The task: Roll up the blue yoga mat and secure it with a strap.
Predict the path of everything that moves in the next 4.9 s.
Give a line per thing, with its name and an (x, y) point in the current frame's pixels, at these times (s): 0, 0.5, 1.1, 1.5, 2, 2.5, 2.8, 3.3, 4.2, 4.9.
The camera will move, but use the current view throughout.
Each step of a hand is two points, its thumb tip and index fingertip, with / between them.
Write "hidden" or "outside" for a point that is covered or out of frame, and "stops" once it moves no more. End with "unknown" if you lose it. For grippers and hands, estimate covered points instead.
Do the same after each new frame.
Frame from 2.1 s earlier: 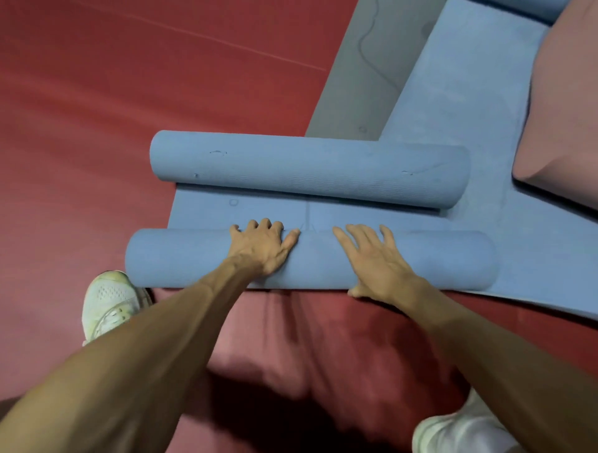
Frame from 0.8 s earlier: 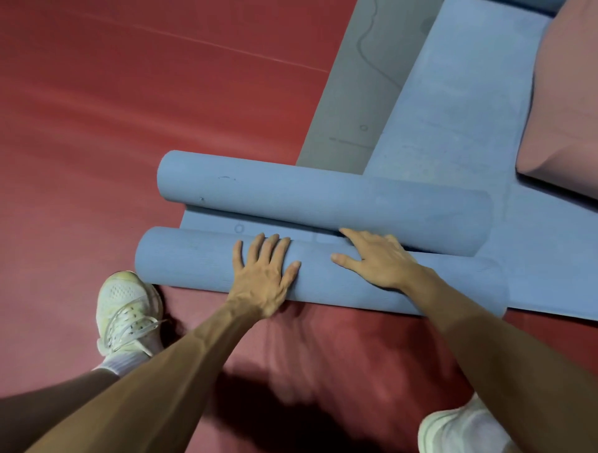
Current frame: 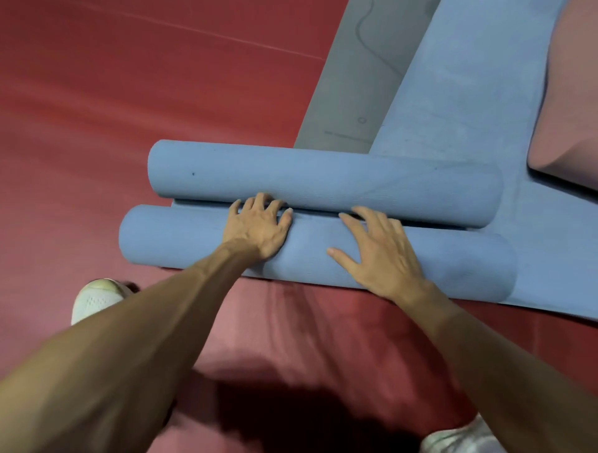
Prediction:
blue yoga mat: (316, 238) (316, 235) (320, 259) (315, 258) (317, 236) (317, 236) (320, 239) (319, 263) (317, 235) (323, 266)
left hand: (289, 209)/(285, 202) (281, 204)/(273, 186) (280, 242)/(273, 232) (282, 239)/(272, 228) (282, 198)/(273, 179) (281, 192)/(269, 172) (275, 209)/(265, 189) (278, 241)/(270, 229) (278, 187)/(269, 182) (277, 249)/(266, 238)
right hand: (329, 247)/(345, 217) (341, 281)/(333, 213) (339, 300)/(331, 233) (327, 247)/(336, 212) (335, 215)/(343, 198) (349, 294)/(343, 220) (343, 278)/(334, 210) (328, 251)/(335, 219) (336, 288)/(342, 214) (345, 302)/(341, 243)

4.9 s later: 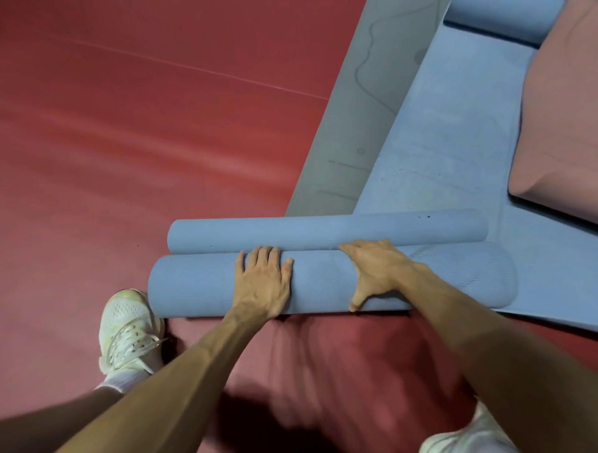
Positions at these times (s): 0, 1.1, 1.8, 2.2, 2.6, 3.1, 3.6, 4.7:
blue yoga mat: (329, 277) (324, 251) (325, 261) (327, 283) (323, 263) (321, 256) (327, 276) (329, 281)
left hand: (289, 261)/(278, 253) (291, 207)/(279, 209) (289, 239)/(282, 224) (296, 259)/(285, 252) (288, 224)/(289, 221) (287, 217)/(284, 231) (294, 248)/(288, 254) (324, 262)/(294, 253)
right hand: (348, 309)/(344, 257) (346, 288)/(338, 216) (354, 298)/(339, 237) (355, 314)/(336, 251) (345, 288)/(355, 232) (353, 283)/(344, 217) (348, 306)/(346, 239) (356, 261)/(371, 247)

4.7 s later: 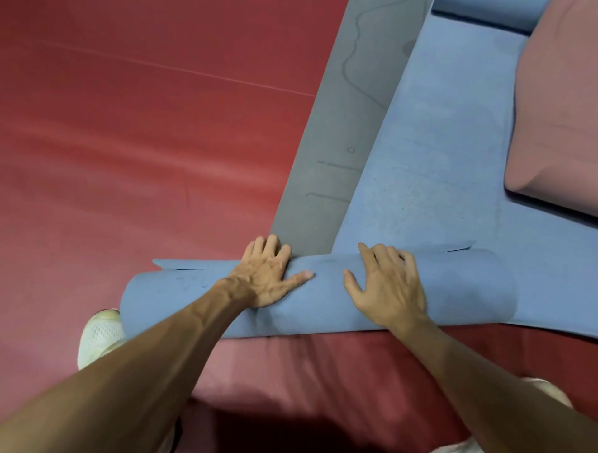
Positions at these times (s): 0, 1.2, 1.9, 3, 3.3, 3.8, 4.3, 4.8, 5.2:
blue yoga mat: (321, 293) outside hidden outside hidden hidden outside hidden hidden
left hand: (314, 275)/(283, 263) outside unknown

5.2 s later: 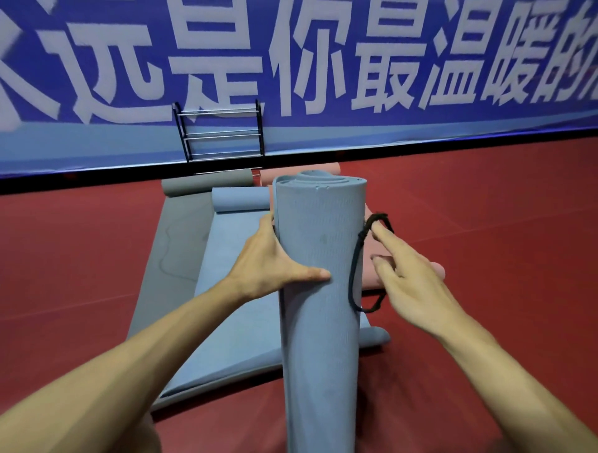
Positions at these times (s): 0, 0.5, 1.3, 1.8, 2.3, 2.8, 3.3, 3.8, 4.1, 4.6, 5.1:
blue yoga mat: (320, 308) (313, 320) (304, 320) (308, 331) (285, 317) (307, 353) (304, 335) (306, 341) (314, 329) (323, 339) (308, 336)
black elastic loop strap: (358, 257) (400, 278) (311, 244) (303, 229) (252, 227) (270, 328) (289, 289) (297, 277) (307, 268) (331, 297) (297, 308)
left hand: (328, 275)/(288, 213) (318, 295)/(291, 215) (314, 288)/(290, 213) (343, 274)/(312, 214) (227, 180)/(260, 202) (252, 221)/(245, 227) (276, 226)/(291, 211) (275, 233)/(286, 218) (275, 250)/(294, 249) (338, 282)/(316, 231) (306, 261)/(293, 221)
right hand: (376, 257)/(363, 219) (333, 236)/(367, 168) (317, 226)/(324, 213) (299, 225)/(352, 193) (315, 211)/(316, 189) (367, 153)/(353, 195) (354, 203)/(326, 211) (367, 216)/(342, 215) (334, 259)/(347, 223) (356, 249)/(361, 219) (312, 296)/(328, 245)

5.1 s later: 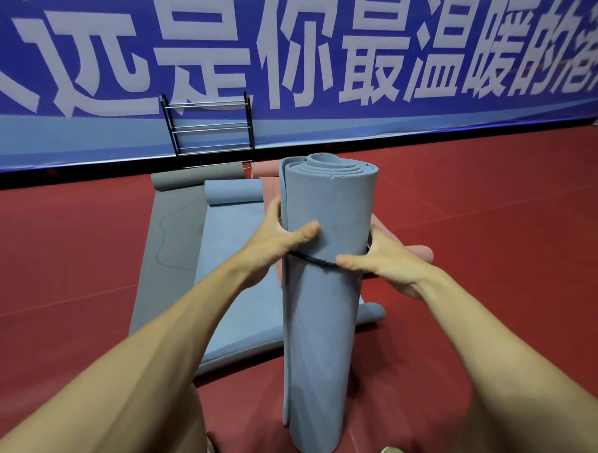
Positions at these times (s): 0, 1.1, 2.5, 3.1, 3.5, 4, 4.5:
blue yoga mat: (323, 299) (320, 291) (328, 321) (331, 333) (345, 333) (349, 335) (318, 321)
black elastic loop strap: (324, 263) (320, 286) (340, 397) stops
left hand: (324, 228)/(303, 200) (326, 280)/(303, 247) (319, 154)/(320, 188) (323, 172)/(314, 198) (293, 172)/(299, 188) (281, 168)/(285, 186) (249, 213)/(281, 217)
right hand: (326, 264)/(336, 221) (322, 286)/(336, 252) (326, 158)/(319, 179) (324, 168)/(326, 197) (341, 165)/(330, 203) (362, 153)/(314, 199) (357, 198)/(328, 203)

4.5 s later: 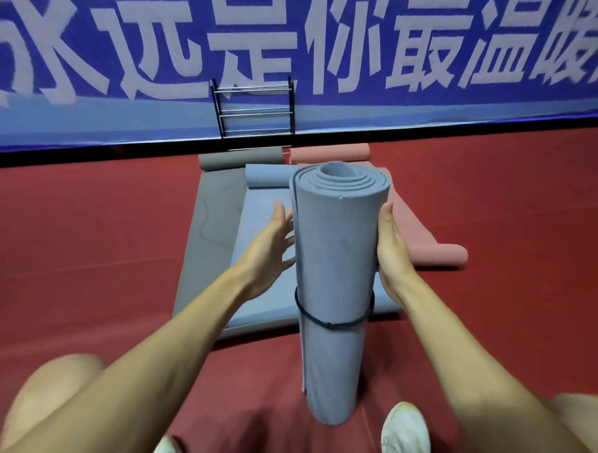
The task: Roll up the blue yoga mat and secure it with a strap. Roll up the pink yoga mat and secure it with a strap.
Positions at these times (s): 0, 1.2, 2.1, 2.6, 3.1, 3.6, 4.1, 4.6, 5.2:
blue yoga mat: (336, 299) (214, 189) (12, 412) (47, 434) outside stops
black elastic loop strap: (334, 325) (219, 175) (52, 364) (100, 386) hidden hidden hidden hidden hidden
pink yoga mat: (404, 219) (404, 219) (404, 219) (404, 219) (404, 219) (404, 219) (404, 219) (327, 211) (317, 208)
left hand: (286, 204)/(314, 209) (251, 201)/(236, 171) (73, 373)/(35, 384) (95, 384)/(62, 382) (168, 280)/(156, 270) (300, 270)/(296, 264) (337, 242)/(333, 236) (313, 262)/(314, 256) (310, 267)/(312, 258)
right hand: (383, 198)/(358, 199) (259, 194)/(266, 191) (103, 363)/(107, 366) (122, 374)/(129, 374) (205, 281)/(204, 282) (348, 271)/(343, 272) (370, 265)/(371, 259) (353, 269)/(346, 245) (325, 266)/(330, 265)

